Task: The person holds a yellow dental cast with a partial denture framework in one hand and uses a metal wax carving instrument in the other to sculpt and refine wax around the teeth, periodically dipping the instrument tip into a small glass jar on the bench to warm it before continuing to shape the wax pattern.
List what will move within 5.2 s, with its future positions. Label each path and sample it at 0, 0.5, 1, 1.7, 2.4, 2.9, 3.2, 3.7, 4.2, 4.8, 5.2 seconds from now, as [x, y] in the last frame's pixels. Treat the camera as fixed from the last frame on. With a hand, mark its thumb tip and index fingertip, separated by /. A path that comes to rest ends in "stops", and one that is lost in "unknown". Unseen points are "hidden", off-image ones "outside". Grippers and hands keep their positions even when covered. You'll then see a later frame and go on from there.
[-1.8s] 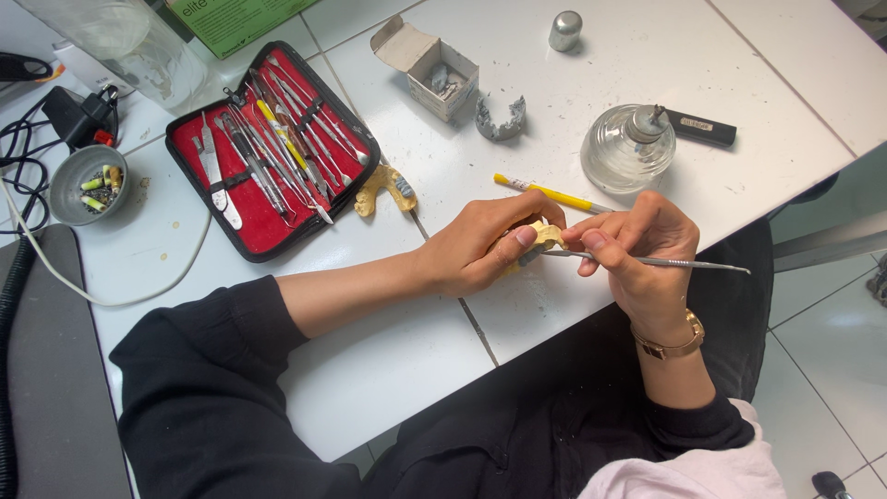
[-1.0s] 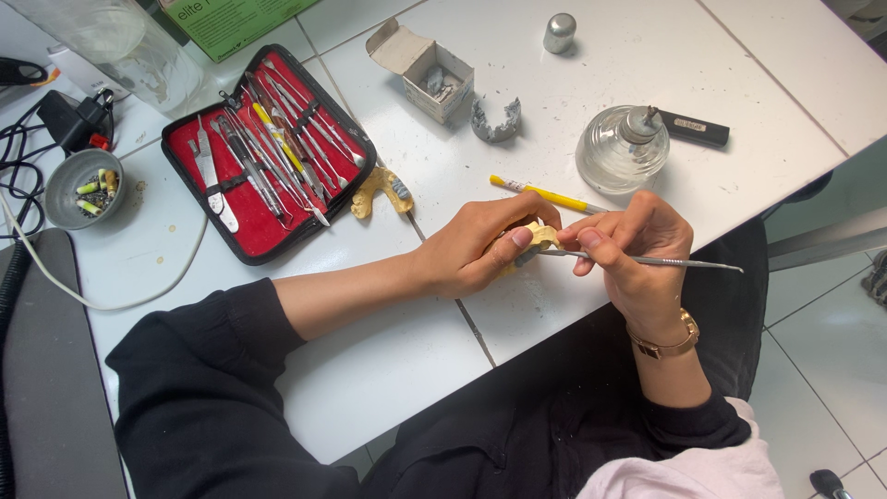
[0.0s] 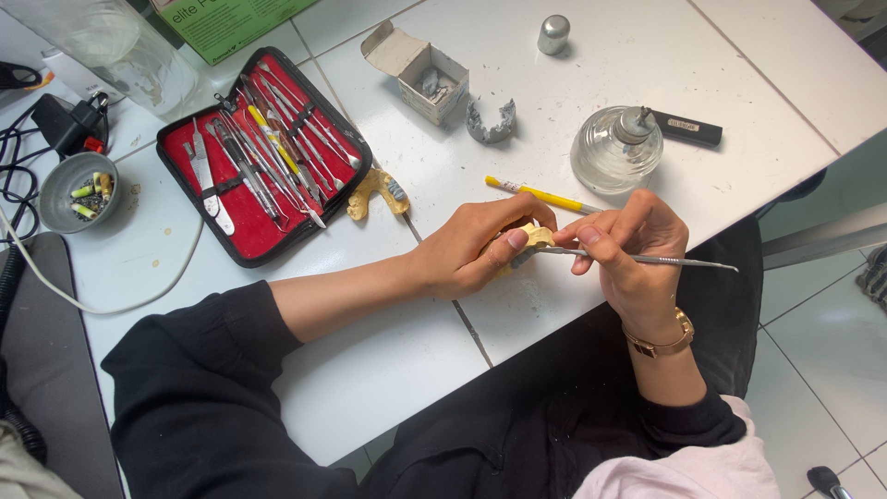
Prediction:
metal wax carving instrument: [635, 258] [636, 260] [638, 264] [638, 269] [638, 269] [638, 269] [636, 268] [635, 268] [648, 261] [702, 193] [704, 182]
left hand: [523, 236]/[545, 231] [525, 240]/[547, 236] [525, 240]/[544, 236] [523, 239]/[540, 234] [521, 237]/[538, 231] [521, 237]/[538, 231] [523, 236]/[539, 231] [521, 237]/[539, 229] [517, 221]/[545, 219] [510, 227]/[542, 240] [508, 213]/[543, 237]
right hand: [592, 228]/[616, 241] [590, 229]/[615, 243] [593, 232]/[617, 250] [593, 231]/[612, 248] [588, 231]/[608, 248] [588, 232]/[608, 249] [590, 232]/[611, 249] [585, 233]/[606, 249] [603, 232]/[633, 229] [677, 161]/[702, 167] [682, 154]/[703, 155]

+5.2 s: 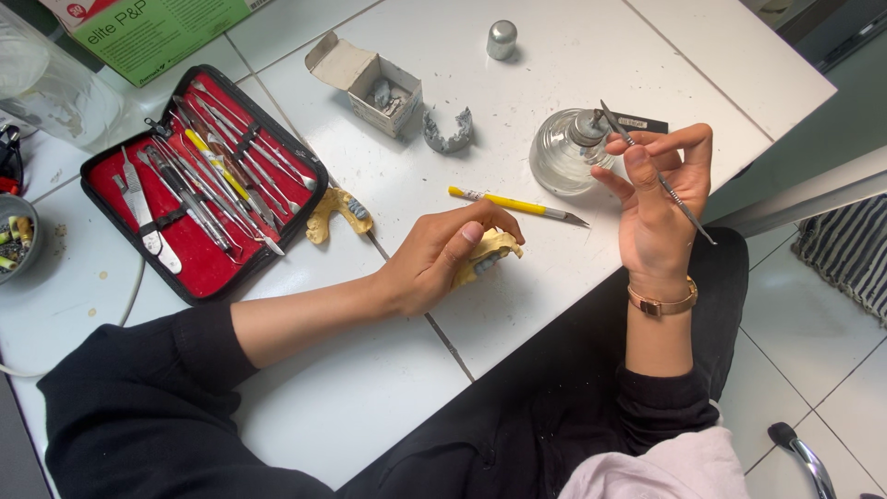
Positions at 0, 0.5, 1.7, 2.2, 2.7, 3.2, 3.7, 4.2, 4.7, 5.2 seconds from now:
yellow dental cast with blue-gray wax: [488, 251] [487, 236] [472, 229] stops
metal wax carving instrument: [658, 175] [658, 171] [583, 268] [571, 273] [567, 286] [579, 273] [570, 281] [567, 286] [568, 286] [564, 295]
left hand: [476, 222]/[512, 241] [469, 205]/[518, 223] [444, 197]/[507, 214] [444, 194]/[504, 211] stops
right hand: [636, 149]/[655, 149] [644, 145]/[659, 147] [545, 247]/[564, 248] [531, 262]/[544, 258] [528, 277]/[539, 270] [537, 262]/[551, 261] [530, 269]/[542, 265] [528, 275]/[538, 273] [529, 270]/[543, 271] [519, 290]/[531, 286]

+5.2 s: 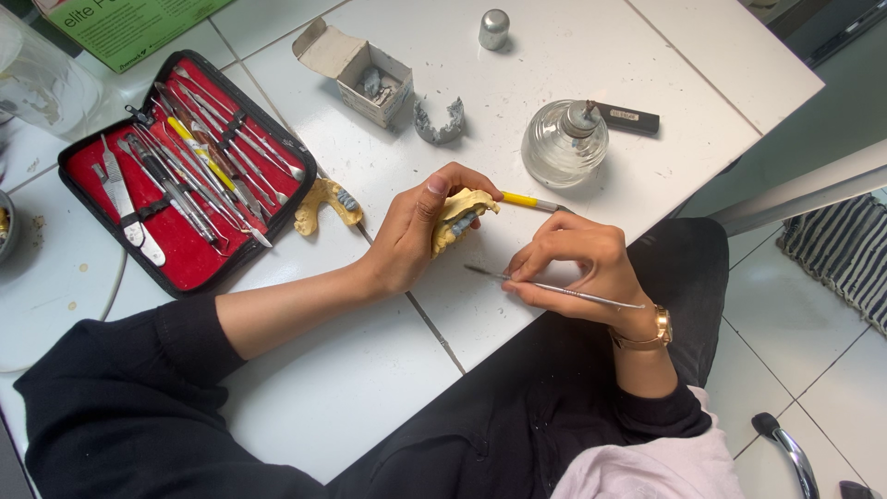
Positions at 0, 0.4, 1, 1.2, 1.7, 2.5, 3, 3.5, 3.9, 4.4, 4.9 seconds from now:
yellow dental cast with blue-gray wax: [460, 218] [457, 213] [456, 208] [456, 208] [459, 209] [466, 233] [471, 245] [481, 244] [482, 244] [484, 254] [486, 260]
metal wax carving instrument: [554, 288] [538, 299] [499, 318] [498, 318] [504, 324] [650, 168] [647, 166] [591, 242] [614, 233] [628, 267] [624, 282]
left hand: [432, 182]/[491, 201] [423, 176]/[491, 197] [419, 170]/[493, 192] [419, 170]/[493, 192] [422, 169]/[496, 193] [437, 194]/[497, 219] [448, 207]/[500, 235] [460, 218]/[504, 233] [506, 295]/[503, 208] [500, 310]/[509, 224] [493, 317]/[511, 231]
right hand: [510, 283]/[522, 279] [499, 278]/[512, 279] [462, 294]/[471, 290] [457, 297]/[467, 291] [457, 319]/[467, 310] [634, 145]/[649, 152] [627, 142]/[644, 143] [558, 243]/[568, 226] [609, 232]/[589, 223] [586, 239]/[616, 240] [578, 251]/[611, 257]

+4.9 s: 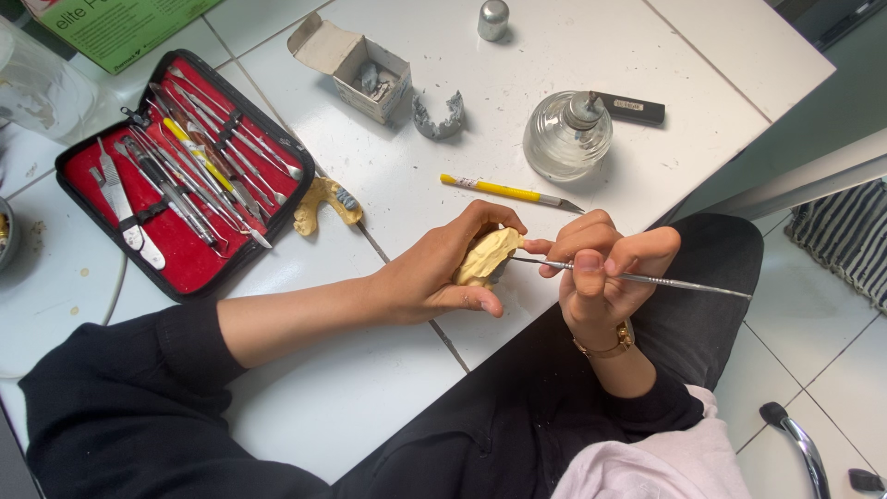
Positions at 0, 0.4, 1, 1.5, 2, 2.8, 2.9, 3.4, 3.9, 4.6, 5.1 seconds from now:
yellow dental cast with blue-gray wax: [489, 256] [488, 256] [487, 255] [487, 255] [483, 243] [492, 254] [491, 253] [484, 264] [492, 282] [489, 265] [504, 259]
metal wax carving instrument: [631, 277] [629, 278] [629, 278] [629, 278] [669, 234] [655, 149] [653, 148] [655, 151] [656, 153] [619, 264] [637, 268]
left hand: [497, 315]/[515, 227] [495, 312]/[515, 225] [496, 311]/[513, 225] [496, 307]/[512, 226] [486, 266]/[509, 225] [486, 241]/[512, 242] [484, 241]/[511, 241] [493, 293]/[497, 228] [506, 324]/[484, 252] [515, 303]/[478, 234] [510, 302]/[518, 220]
right hand: [583, 247]/[617, 251] [583, 247]/[615, 250] [582, 244]/[612, 249] [582, 245]/[614, 246] [625, 210]/[653, 214] [645, 141]/[651, 131] [642, 140]/[648, 130] [646, 143]/[652, 132] [649, 146]/[647, 128] [577, 255]/[603, 243] [593, 253]/[622, 246]

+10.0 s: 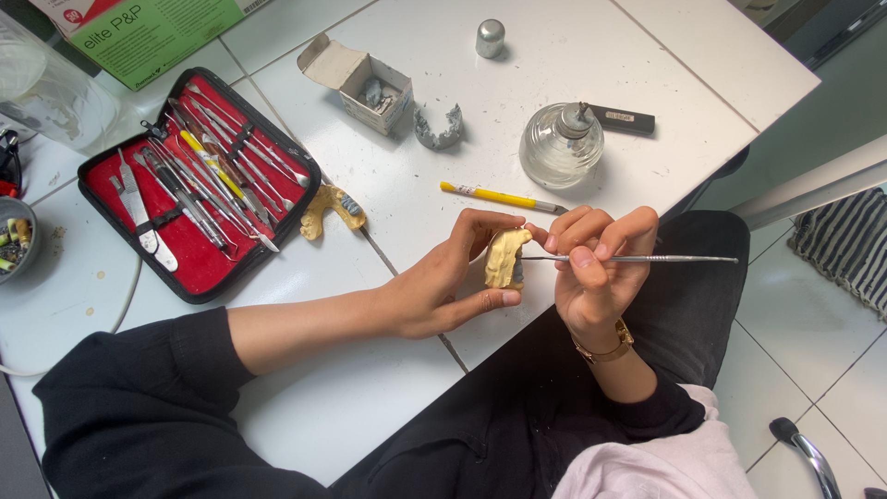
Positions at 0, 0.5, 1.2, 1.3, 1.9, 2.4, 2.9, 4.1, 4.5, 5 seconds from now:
left hand: [515, 301]/[517, 223] [516, 297]/[517, 224] [513, 291]/[518, 217] [514, 291]/[517, 216] [515, 290]/[519, 216] [516, 289]/[520, 213] [516, 287]/[522, 213] [511, 284]/[520, 215] [511, 281]/[520, 212] [505, 268]/[517, 211]

